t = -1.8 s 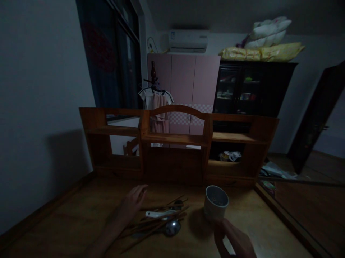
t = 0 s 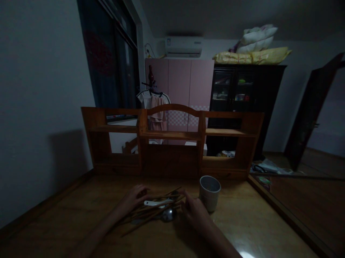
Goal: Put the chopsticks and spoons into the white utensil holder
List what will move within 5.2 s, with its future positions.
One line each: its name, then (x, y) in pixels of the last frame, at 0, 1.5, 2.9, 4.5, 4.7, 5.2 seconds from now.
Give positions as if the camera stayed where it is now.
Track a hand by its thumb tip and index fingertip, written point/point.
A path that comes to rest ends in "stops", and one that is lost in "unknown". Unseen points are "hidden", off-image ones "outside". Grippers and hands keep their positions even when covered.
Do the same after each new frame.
light wooden chopstick: (155, 199) (151, 175) (158, 195) (181, 226) stops
light wooden chopstick: (150, 219) (151, 217) (179, 242) (185, 221) stops
left hand: (150, 195)/(151, 191) (144, 184)/(146, 182) (157, 215)/(161, 210) (184, 249)/(187, 242) (185, 252)/(187, 244) (184, 250)/(187, 249)
right hand: (185, 206)/(181, 192) (179, 210)/(175, 195) (212, 183)/(208, 182) (181, 209)/(182, 211) (183, 207)/(185, 212) (182, 210)/(186, 214)

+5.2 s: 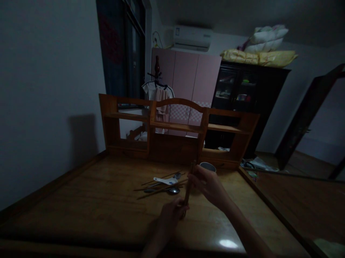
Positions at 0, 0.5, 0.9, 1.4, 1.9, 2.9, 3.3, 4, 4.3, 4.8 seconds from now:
light wooden chopstick: (188, 190) (187, 188) (187, 188) (187, 188) (187, 188) (185, 185) (197, 172) (209, 151) (206, 158) (206, 158)
light wooden chopstick: (189, 190) (188, 188) (187, 188) (187, 188) (187, 188) (185, 185) (198, 172) (210, 151) (207, 158) (207, 158)
left hand: (187, 206)/(188, 207) (186, 206)/(187, 204) (186, 206)/(187, 206) (187, 206)/(187, 207) (187, 206)/(188, 206) (186, 208)/(187, 205) (191, 216)/(190, 208) (187, 212)/(191, 213) stops
right hand: (191, 176)/(192, 179) (189, 175)/(192, 179) (188, 175)/(190, 178) (188, 175)/(190, 180) (188, 175)/(190, 179) (185, 182)/(185, 182) (202, 166)/(201, 170) (210, 150)/(210, 153) (207, 158)/(209, 161) (207, 158)/(208, 161)

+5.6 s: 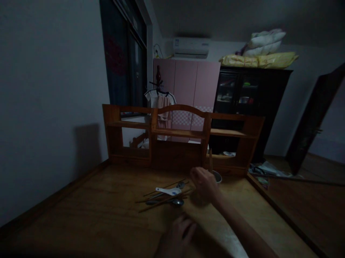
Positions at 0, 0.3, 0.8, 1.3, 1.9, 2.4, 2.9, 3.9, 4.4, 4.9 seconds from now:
brown wooden chopstick: (164, 201) (164, 201) (164, 201) (165, 201) (165, 201) (163, 203) (170, 201) (195, 188) (193, 188) (192, 187)
left hand: (193, 225)/(198, 226) (193, 225)/(198, 231) (193, 225)/(198, 231) (194, 225)/(198, 231) (194, 225)/(197, 232) (194, 225)/(198, 232) (194, 225)/(198, 230) (187, 217)/(191, 218) (165, 201)/(171, 195) (163, 203)/(169, 198)
right hand: (193, 175)/(191, 175) (186, 196)/(180, 188) (194, 194)/(186, 184) (193, 194)/(188, 187) (191, 195)/(186, 189) (185, 194)/(184, 193) (191, 181)/(191, 182) (197, 178)/(195, 174) (194, 180)/(192, 177) (192, 182)/(191, 179)

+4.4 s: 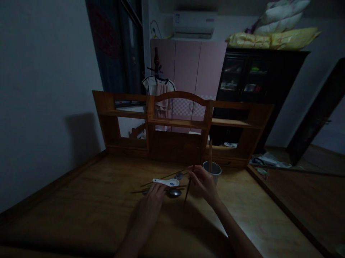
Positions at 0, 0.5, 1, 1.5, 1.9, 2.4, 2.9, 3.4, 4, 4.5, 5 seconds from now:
brown wooden chopstick: (190, 182) (189, 181) (189, 176) (195, 172) (191, 171) stops
brown wooden chopstick: (158, 190) (163, 191) (166, 180) (184, 167) (183, 169) (187, 170) stops
left hand: (162, 192)/(168, 187) (159, 194)/(166, 189) (153, 191)/(163, 182) (185, 167)/(185, 164) (184, 174)/(186, 171) (187, 178)/(190, 177) (190, 180)/(193, 177) (190, 184)/(195, 178) stops

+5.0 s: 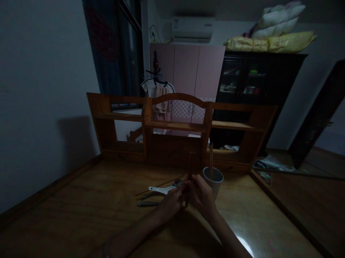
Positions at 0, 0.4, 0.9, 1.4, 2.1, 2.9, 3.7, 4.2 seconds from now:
brown wooden chopstick: (190, 178) (190, 178) (190, 179) (190, 179) (190, 178) (221, 146) (219, 158) (218, 159)
brown wooden chopstick: (189, 178) (189, 178) (189, 179) (189, 179) (189, 178) (220, 146) (219, 158) (217, 159)
left hand: (188, 193)/(193, 187) (189, 193)/(194, 186) (189, 193)/(194, 186) (189, 194)/(194, 185) (189, 194)/(195, 186) (183, 188)/(188, 192) stops
right hand: (192, 184)/(188, 181) (191, 184)/(188, 181) (191, 184)/(188, 181) (191, 184)/(187, 180) (192, 183)/(190, 184) (228, 139)/(226, 140) (217, 165)/(217, 168) (216, 167)/(217, 168)

